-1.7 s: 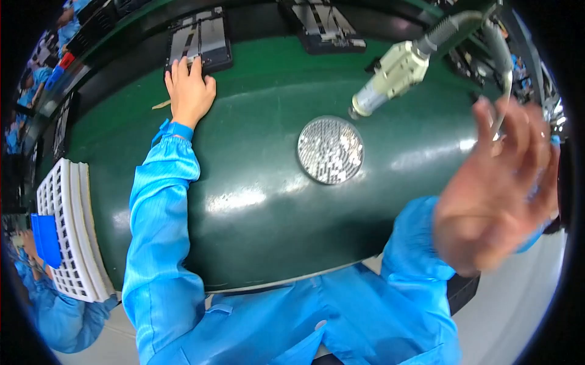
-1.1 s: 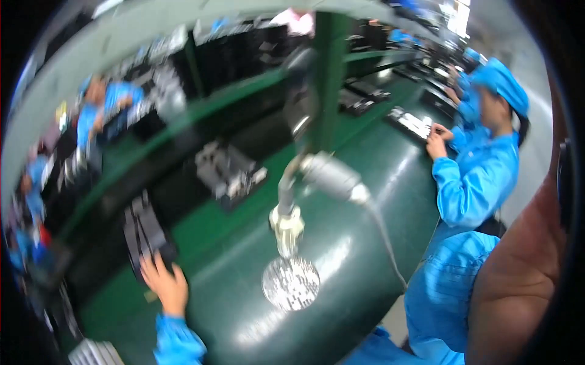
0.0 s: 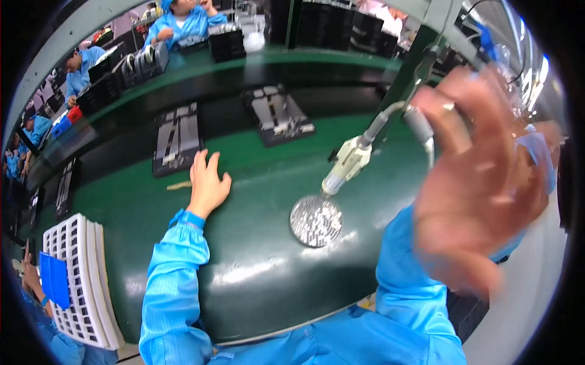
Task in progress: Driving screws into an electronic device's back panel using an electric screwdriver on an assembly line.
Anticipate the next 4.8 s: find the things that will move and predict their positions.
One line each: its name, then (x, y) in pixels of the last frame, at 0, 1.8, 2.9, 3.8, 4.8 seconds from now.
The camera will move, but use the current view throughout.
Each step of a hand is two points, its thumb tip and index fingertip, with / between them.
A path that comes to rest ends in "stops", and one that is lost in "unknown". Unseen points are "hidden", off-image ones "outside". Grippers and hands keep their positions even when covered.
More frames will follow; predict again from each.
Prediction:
electric screwdriver: (347, 164) (393, 163) (364, 197) (341, 193) (293, 220)
tablet with exposed silver back panel: (278, 114) (253, 215) (247, 217) (247, 223) (252, 221)
left hand: (223, 176)/(215, 154) (238, 274)/(241, 253) (285, 275)/(291, 262) (291, 273)/(290, 266) (288, 268)/(286, 259)
right hand: (459, 343)/(558, 220) (369, 165)/(370, 151) (359, 212)/(361, 184) (338, 207)/(341, 182) (315, 254)/(319, 226)

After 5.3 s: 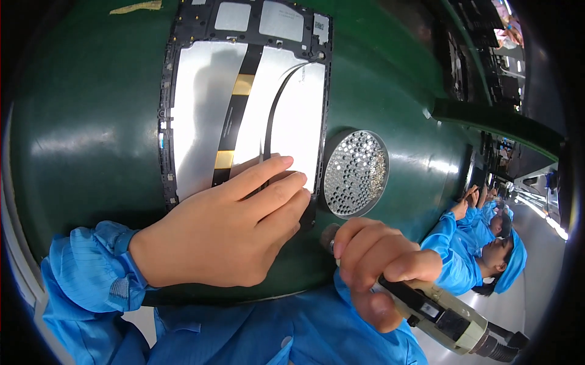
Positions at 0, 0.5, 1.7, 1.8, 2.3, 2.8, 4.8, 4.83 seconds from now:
electric screwdriver: (420, 301) (465, 239) (463, 264) (447, 293) (397, 322) (407, 327) (442, 196) (440, 196)
tablet with exposed silver back panel: (245, 114) (256, 93) (241, 96) (238, 97) (210, 96) (201, 95) outside outside
left hand: (284, 232)/(293, 210) (265, 231)/(284, 215) (265, 233)/(273, 222) (269, 231)/(274, 221) (266, 233)/(270, 220) (268, 230)/(273, 216) (380, 41)/(393, 20) (390, 46)/(403, 24)
right hand: (366, 307)/(400, 269) (441, 238)/(461, 199) (452, 265)/(480, 227) (424, 303)/(462, 269) (343, 321)/(386, 289) (329, 313)/(375, 290) (417, 179)/(438, 166) (416, 180)/(437, 166)

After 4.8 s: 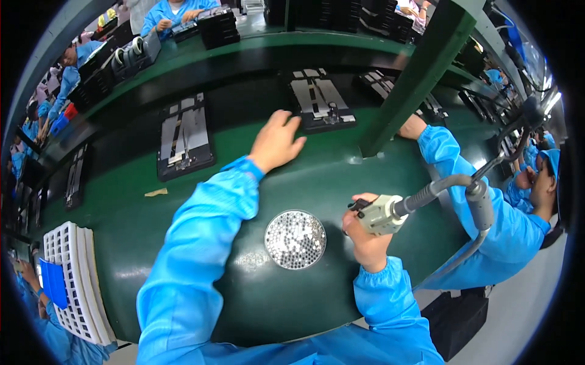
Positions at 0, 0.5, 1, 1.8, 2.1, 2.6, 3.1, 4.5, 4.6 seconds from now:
electric screwdriver: (379, 216) (384, 218) (386, 212) (384, 217) (382, 221) (380, 223) (377, 228) (344, 223) (343, 221)
tablet with exposed silver back panel: (320, 99) (318, 98) (229, 194) (216, 239) (218, 236) (218, 233) (219, 230) (219, 222) (219, 223)
left hand: (302, 142)/(298, 120) (317, 121)/(324, 105) (216, 232)/(215, 214) (249, 276)/(244, 261) (260, 290)/(263, 279) (257, 296)/(257, 286) (257, 296)/(264, 285) (260, 287)/(269, 276) (261, 288)/(270, 277)
right hand: (345, 219)/(357, 199) (350, 223)/(362, 204) (351, 219)/(364, 198) (352, 216)/(358, 196) (352, 219)/(360, 199) (357, 223)/(364, 199) (355, 232)/(363, 200) (327, 228)/(335, 198) (328, 229)/(336, 198)

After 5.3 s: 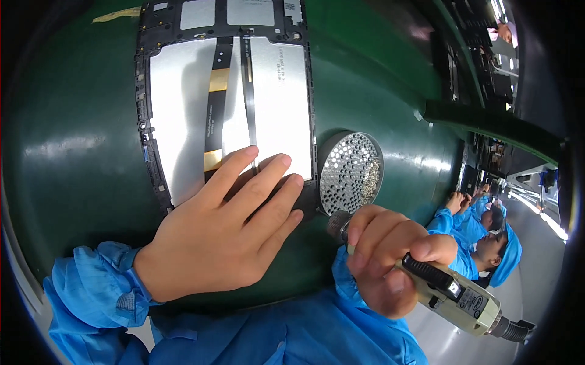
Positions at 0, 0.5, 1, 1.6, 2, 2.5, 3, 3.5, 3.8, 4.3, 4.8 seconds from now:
electric screwdriver: (428, 278) (422, 281) (457, 231) (453, 200) (454, 204) (400, 334) (390, 320) (423, 304) (467, 250) (455, 235) (453, 233)
tablet with exposed silver back panel: (227, 105) (223, 99) (220, 96) (228, 104) (229, 106) (217, 119) (230, 116) (223, 119) (242, 162) (330, 195) (354, 219)
left hand: (272, 234)/(284, 215) (266, 231)/(278, 214) (256, 229)/(275, 214) (257, 240)/(276, 230) (257, 239)/(276, 230) (255, 250)/(249, 243) (262, 241)/(253, 239) (261, 230)/(269, 216) (251, 223)/(261, 213) (251, 224)/(251, 216) (247, 225)/(254, 220)
right hand: (381, 281)/(429, 247) (376, 287)/(411, 254) (444, 229)/(467, 194) (430, 189)/(449, 160) (430, 195)/(450, 165) (348, 337)/(390, 314) (331, 315)/(370, 295) (368, 298)/(417, 267) (444, 242)/(473, 212) (433, 220)/(455, 198) (430, 218)/(450, 195)

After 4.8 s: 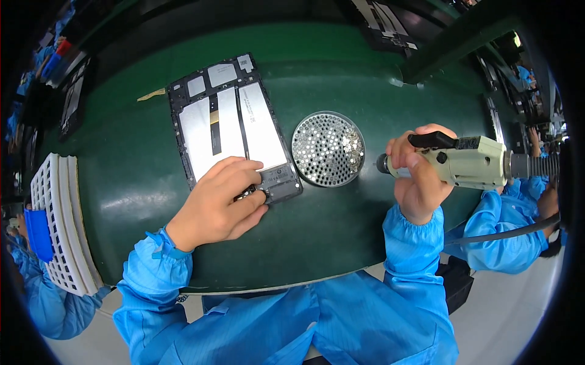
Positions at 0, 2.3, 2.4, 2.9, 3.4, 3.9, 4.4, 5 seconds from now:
electric screwdriver: (450, 162) (446, 126) (446, 129) (445, 136) (444, 143) (447, 142) (436, 125) (401, 109)
tablet with exposed silver back panel: (230, 132) (158, 46) stops
tablet with exposed silver back panel: (382, 20) (219, 155) (222, 155) (222, 155) (222, 153) (225, 149) (230, 131) (230, 134)
left hand: (260, 208)/(258, 198) (211, 227)/(214, 193) (215, 229)/(218, 190) (256, 243)/(264, 232) (268, 227)/(266, 215) (260, 234)/(269, 218) (268, 210)/(284, 196) (271, 210)/(289, 199)
right hand: (413, 156)/(422, 125) (412, 125)/(421, 109) (411, 124)/(418, 109) (412, 129)/(417, 112) (412, 134)/(416, 115) (417, 133)/(421, 113) (400, 120)/(412, 87) (370, 113)/(380, 87)

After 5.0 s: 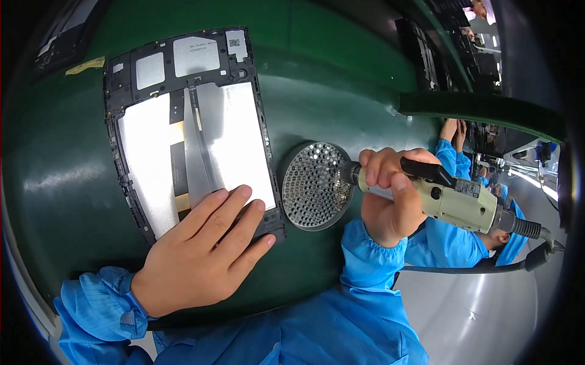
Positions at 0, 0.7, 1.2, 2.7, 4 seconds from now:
electric screwdriver: (431, 192) (444, 236) (391, 297) (432, 186) (355, 331)
left hand: (244, 252)/(267, 240) (244, 251)/(265, 237) (246, 257)/(263, 236) (245, 252)/(266, 237) (243, 258)/(244, 248)
right hand: (396, 178)/(415, 150) (433, 232)/(459, 190) (353, 303)/(377, 272) (403, 168)/(421, 140) (303, 324)/(340, 306)

